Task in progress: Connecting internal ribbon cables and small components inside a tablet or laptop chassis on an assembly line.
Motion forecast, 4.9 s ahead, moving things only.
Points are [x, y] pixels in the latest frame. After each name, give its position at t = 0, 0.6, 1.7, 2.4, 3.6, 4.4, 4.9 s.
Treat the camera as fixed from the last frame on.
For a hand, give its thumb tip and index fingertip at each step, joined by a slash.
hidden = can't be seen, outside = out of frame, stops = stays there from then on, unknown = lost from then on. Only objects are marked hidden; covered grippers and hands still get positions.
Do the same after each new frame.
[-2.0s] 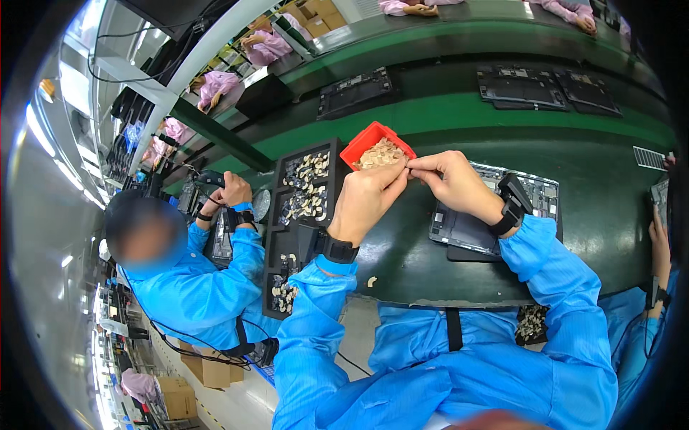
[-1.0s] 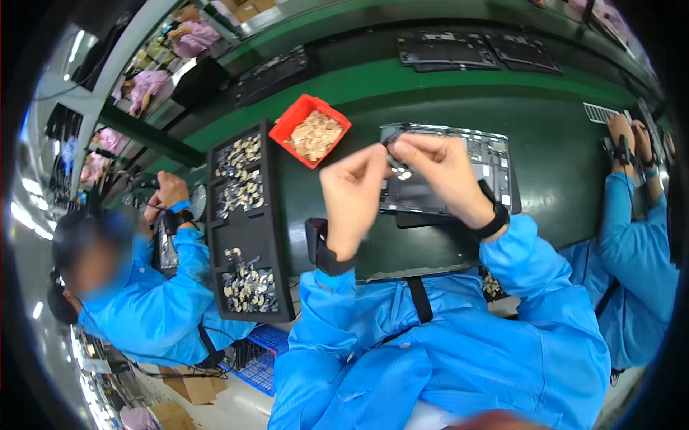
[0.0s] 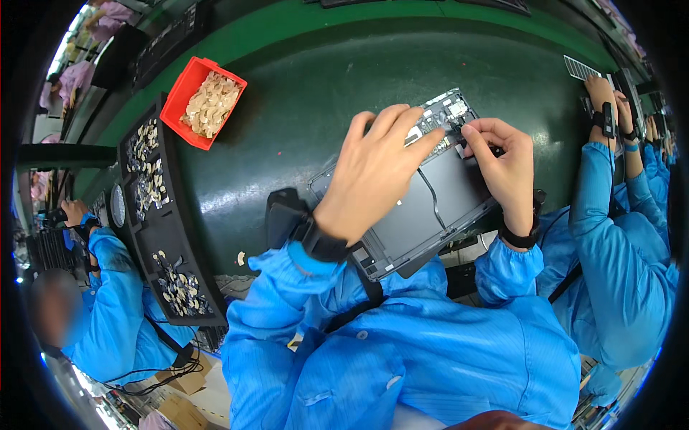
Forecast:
open gray tablet chassis with black pad: [404, 185] [405, 182] [402, 185] [401, 189] [433, 183] [429, 180] [423, 180]
small black ribbon cable: [456, 133] [446, 136] [447, 137] [447, 137] [474, 142] stops
left hand: [406, 155]/[432, 135] [401, 148]/[436, 140] [402, 157]/[437, 140] [407, 152]/[440, 135] [461, 157]/[462, 146] [466, 157]/[467, 148] [465, 160]/[467, 150]
right hand: [468, 129]/[467, 126] [454, 133]/[454, 134] [455, 134]/[455, 136] [452, 134]/[453, 137] [500, 127]/[498, 114] [496, 128]/[491, 118] [486, 136]/[480, 131]

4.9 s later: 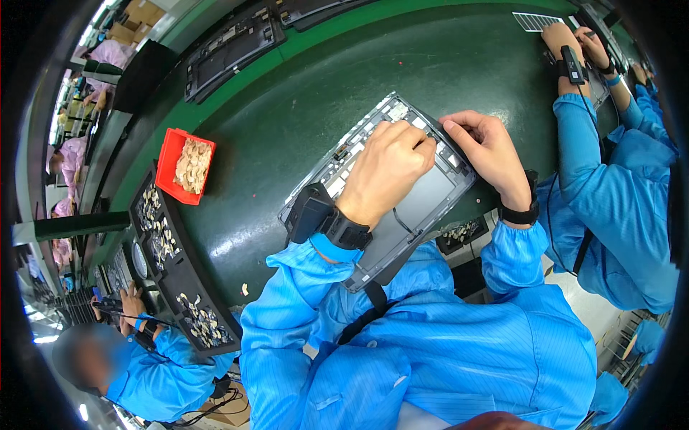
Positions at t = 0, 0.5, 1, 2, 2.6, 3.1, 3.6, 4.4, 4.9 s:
open gray tablet chassis with black pad: [382, 190] [381, 191] [367, 180] [95, 151] [101, 198] stops
open gray tablet chassis with black pad: [233, 52] [233, 52] [233, 52] [233, 52] [178, 97] [198, 83] [182, 53] [334, 167] [334, 167]
small black ribbon cable: hidden hidden hidden hidden hidden hidden [170, 228] [162, 218] [213, 208]
left hand: [427, 158]/[426, 148] [431, 158]/[432, 148] [451, 211]/[420, 144] [325, 234]/[306, 208] [336, 232]/[324, 208] [226, 313]/[206, 303] [175, 234]/[169, 230] [165, 230]/[159, 225] [216, 232]/[198, 219]
right hand: [446, 127]/[441, 123] [445, 130]/[440, 125] [442, 129]/[446, 125] [213, 30]/[197, 20] [219, 54]/[221, 32] [230, 61]/[239, 30] [210, 27]/outside [263, 171]/[263, 158] [233, 205]/[227, 195]

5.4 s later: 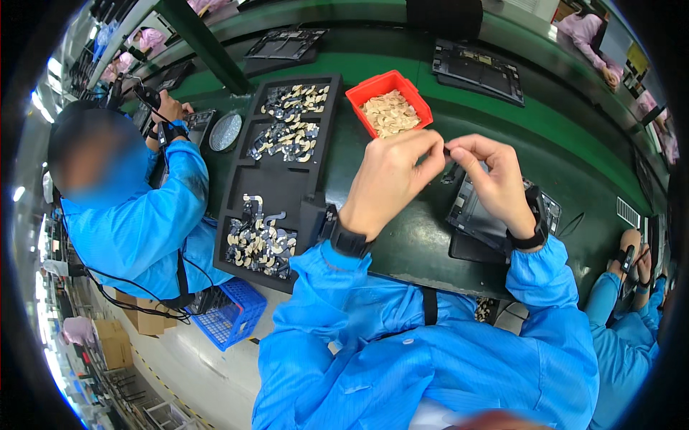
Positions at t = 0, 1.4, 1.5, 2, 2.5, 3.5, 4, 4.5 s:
open gray tablet chassis with black pad: [502, 215] [502, 215] [502, 215] [502, 215] [502, 215] [490, 266] [485, 263] [484, 265]
small black ribbon cable: [446, 149] [448, 133] [450, 135] [438, 117] [511, 143] [514, 244] [508, 245] [508, 245]
left hand: [436, 149]/[435, 143] [446, 128]/[445, 117] [444, 130]/[445, 119] [416, 104]/[410, 100] [499, 157]/[498, 161] [489, 259]/[506, 244] [488, 260]/[500, 247] [488, 262]/[500, 248]
right hand: [451, 151]/[442, 148] [451, 134]/[441, 125] [451, 134]/[441, 125] [454, 132]/[448, 121] [512, 148]/[497, 141] [518, 246]/[517, 247] stops

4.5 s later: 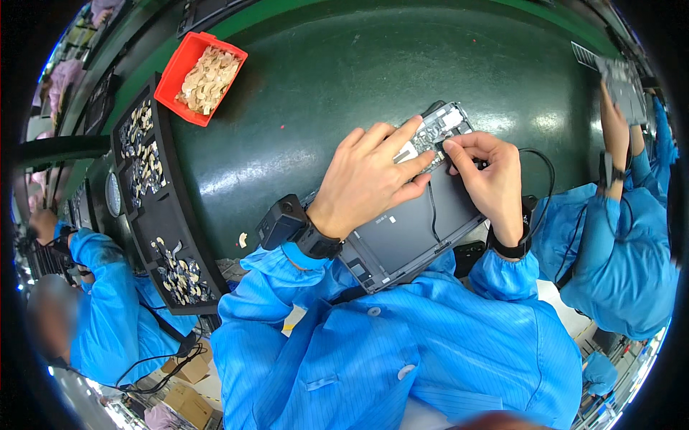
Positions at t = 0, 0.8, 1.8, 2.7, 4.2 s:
open gray tablet chassis with black pad: [403, 199] [404, 201] [411, 200] [422, 197] [401, 186]
small black ribbon cable: [440, 147] [441, 150] [458, 143] [476, 158] [476, 152]
left hand: [420, 180]/[429, 156] [421, 181]/[429, 158] [436, 173]/[441, 147] [475, 169]/[477, 154] [481, 215]/[474, 156]
right hand: [448, 146]/[449, 146] [449, 147]/[450, 148] [469, 142]/[476, 125] [487, 149]/[494, 131] [483, 155]/[485, 152]

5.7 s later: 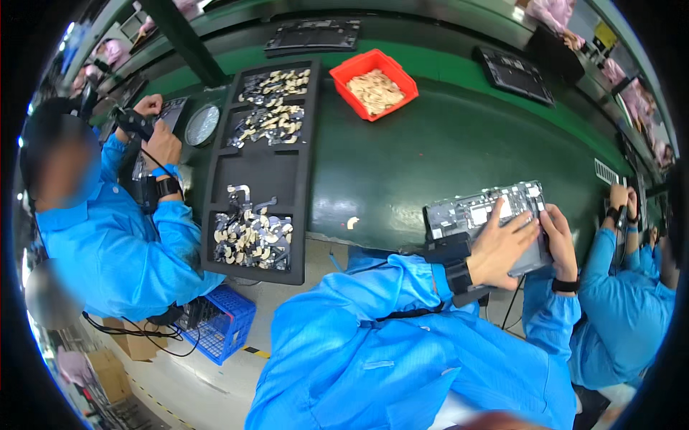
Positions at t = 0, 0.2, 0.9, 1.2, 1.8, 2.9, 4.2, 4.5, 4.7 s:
open gray tablet chassis with black pad: [488, 229] [519, 122] [365, 34] stops
open gray tablet chassis with black pad: [313, 37] [313, 37] [308, 40] [314, 33] [501, 172] [487, 173] stops
small black ribbon cable: hidden hidden hidden hidden hidden [476, 158] [458, 117] [465, 127] [459, 132]
left hand: [514, 282]/[534, 229] [521, 264]/[547, 215] [441, 237]/[440, 216] [446, 231]/[443, 210] [293, 152]/[285, 143] [459, 171]/[456, 155] [453, 122]/[452, 113] [456, 134]/[455, 120] [454, 134]/[456, 126]
right hand: [544, 211]/[539, 209] [569, 122]/[565, 115] [339, 42]/[329, 8] [332, 17]/[334, 11] [542, 175]/[539, 153] [482, 167]/[473, 155] [461, 133]/[451, 119] [464, 135]/[452, 125] [464, 141]/[451, 129]

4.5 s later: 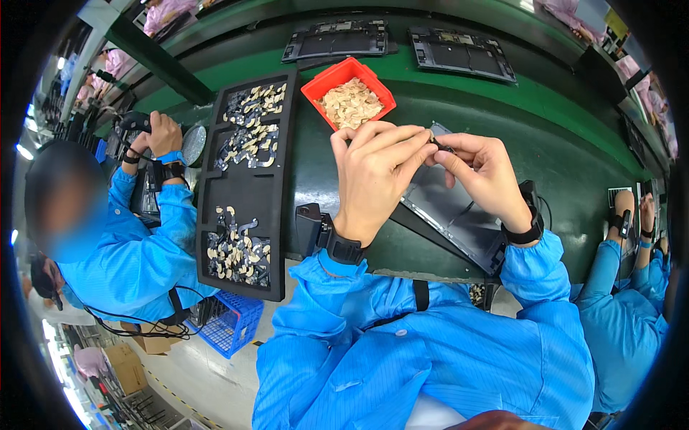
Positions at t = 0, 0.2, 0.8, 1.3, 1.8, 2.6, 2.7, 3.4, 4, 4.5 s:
open gray tablet chassis with black pad: [456, 204] [456, 204] [456, 204] [467, 199] [453, 240] [442, 251] stops
small black ribbon cable: [438, 144] [431, 150] [417, 119] [483, 196] [521, 258] [480, 230] [480, 231] [475, 232] stops
left hand: [426, 154]/[424, 138] [424, 154]/[426, 145] [419, 120]/[409, 122] [487, 195]/[498, 152] [462, 241]/[486, 214] [463, 246]/[473, 227] [463, 246]/[472, 228] [461, 246]/[468, 225] [454, 248]/[465, 236] [458, 248]/[467, 235]
right hand: [438, 153]/[426, 141] [439, 159]/[425, 145] [430, 133]/[419, 115] [572, 227]/[566, 205] [523, 260]/[525, 252] [488, 231]/[486, 234] stops

